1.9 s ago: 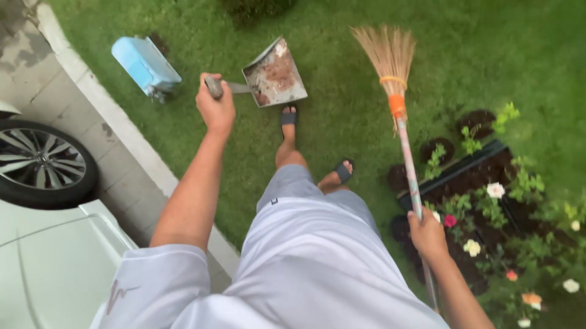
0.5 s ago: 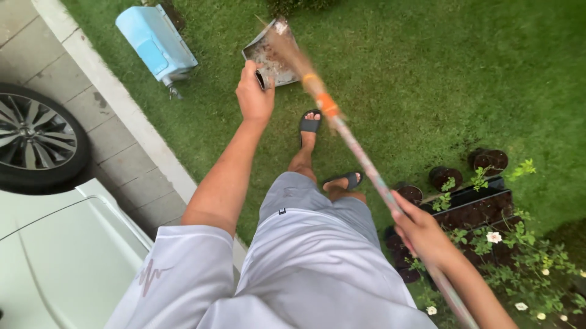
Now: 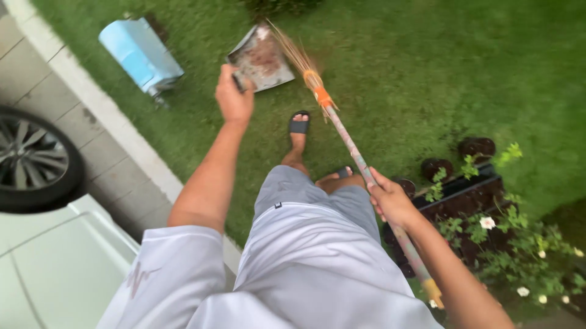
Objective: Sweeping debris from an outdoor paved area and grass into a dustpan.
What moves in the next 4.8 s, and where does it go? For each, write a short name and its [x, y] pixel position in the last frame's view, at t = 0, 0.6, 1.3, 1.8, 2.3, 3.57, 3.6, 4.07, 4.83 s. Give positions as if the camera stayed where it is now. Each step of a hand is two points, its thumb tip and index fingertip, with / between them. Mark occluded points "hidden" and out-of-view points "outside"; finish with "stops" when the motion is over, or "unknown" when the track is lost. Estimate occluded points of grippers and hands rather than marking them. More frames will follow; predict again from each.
straw broom with orange collar and long handle: [341, 130] [547, 101] [560, 90] [581, 116] outside outside outside outside [388, 118]
rusty metal long-handled dustpan: [258, 62] [396, 43] [472, 17] [531, 24] outside outside outside [573, 49] [255, 244]
left hand: [246, 83]/[238, 71] [352, 59]/[350, 53] [445, 30]/[443, 22] [498, 4]/outside outside outside outside [501, 61]/[498, 56] outside
right hand: [374, 186]/[374, 170] [535, 162]/[541, 148] [555, 147]/[550, 133] outside/[578, 185] outside outside outside outside [475, 151]/[448, 136]

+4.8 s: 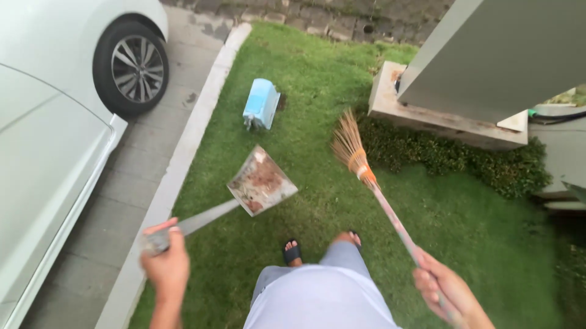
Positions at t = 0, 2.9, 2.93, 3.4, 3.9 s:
straw broom with orange collar and long handle: [383, 203] hidden hidden hidden outside
rusty metal long-handled dustpan: [259, 184] outside outside outside outside
left hand: [175, 232]/[173, 224] outside outside outside outside

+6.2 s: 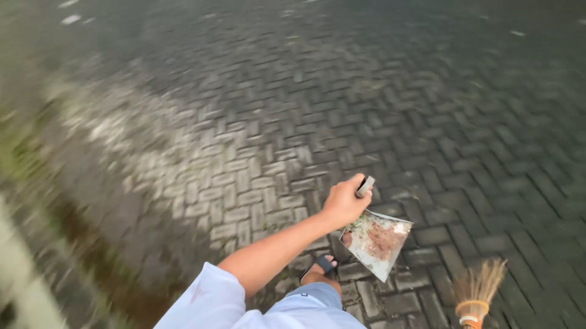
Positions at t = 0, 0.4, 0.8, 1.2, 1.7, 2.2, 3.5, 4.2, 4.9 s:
straw broom with orange collar and long handle: [470, 322] outside outside outside outside outside outside outside outside
rusty metal long-handled dustpan: [375, 240] [480, 265] outside outside outside outside outside outside outside
left hand: [370, 199]/[365, 195] [448, 212]/[455, 210] [519, 325]/outside outside outside outside outside outside outside
right hand: [466, 302]/[461, 280] outside outside outside [368, 328]/outside outside outside outside outside

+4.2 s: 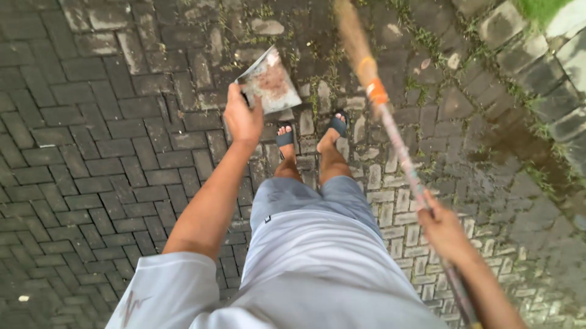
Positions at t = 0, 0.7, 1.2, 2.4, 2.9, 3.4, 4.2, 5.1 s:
straw broom with orange collar and long handle: [394, 139] [429, 130] [394, 131] outside outside outside outside outside
rusty metal long-handled dustpan: [269, 84] [365, 40] [363, 42] outside outside outside outside outside
left hand: [255, 96]/[246, 88] [361, 57]/[361, 41] [363, 63]/[361, 43] outside outside outside outside outside
right hand: [417, 210]/[420, 190] [471, 196]/[464, 175] [440, 190]/[433, 172] [285, 50]/[293, 33] outside outside outside outside

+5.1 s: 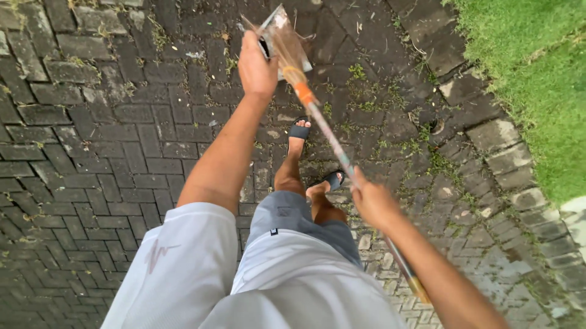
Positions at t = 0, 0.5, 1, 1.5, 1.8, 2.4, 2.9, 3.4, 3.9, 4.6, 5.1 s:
straw broom with orange collar and long handle: [325, 131] [404, 123] [372, 136] [333, 134] [372, 156] [332, 155] [330, 149] [373, 191] [437, 287] outside outside
rusty metal long-handled dustpan: [281, 46] [298, 41] [308, 35] [317, 33] [316, 42] [288, 49] [284, 52] [300, 63] [439, 218] [501, 297] [509, 318]
left hand: [269, 54]/[258, 40] [289, 46]/[277, 36] [304, 47]/[298, 25] [303, 33]/[294, 22] [264, 48]/[261, 38] [257, 54]/[248, 40] [256, 58]/[249, 50] [240, 64]/[237, 57] [387, 217]/[392, 215] [489, 294]/[490, 291] [525, 317]/[526, 315]
right hand: [358, 189]/[359, 165] [409, 185]/[419, 163] [397, 214]/[401, 187] [362, 207]/[365, 185] [389, 255]/[394, 226] [356, 232]/[357, 209] [351, 204]/[352, 181] [377, 289]/[384, 260] outside outside outside

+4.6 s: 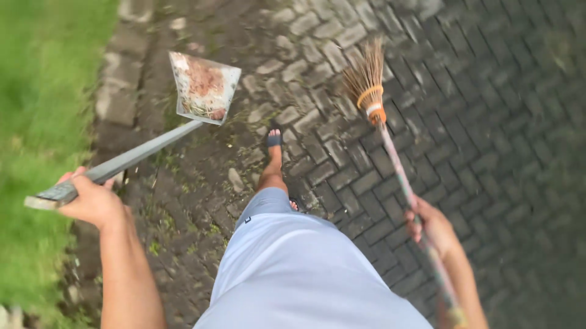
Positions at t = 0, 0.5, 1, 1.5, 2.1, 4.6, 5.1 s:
straw broom with orange collar and long handle: [390, 151] [503, 107] [452, 203] [456, 268] [499, 275] outside outside
rusty metal long-handled dustpan: [201, 91] [372, 17] [356, 31] [328, 41] [415, 65] hidden outside
left hand: [75, 178]/[63, 178] [294, 9]/[288, 7] outside outside outside unknown
right hand: [415, 205]/[408, 199] [537, 128]/[528, 123] [473, 217]/[474, 215] [498, 271]/[487, 262] [532, 325]/[527, 318] outside outside

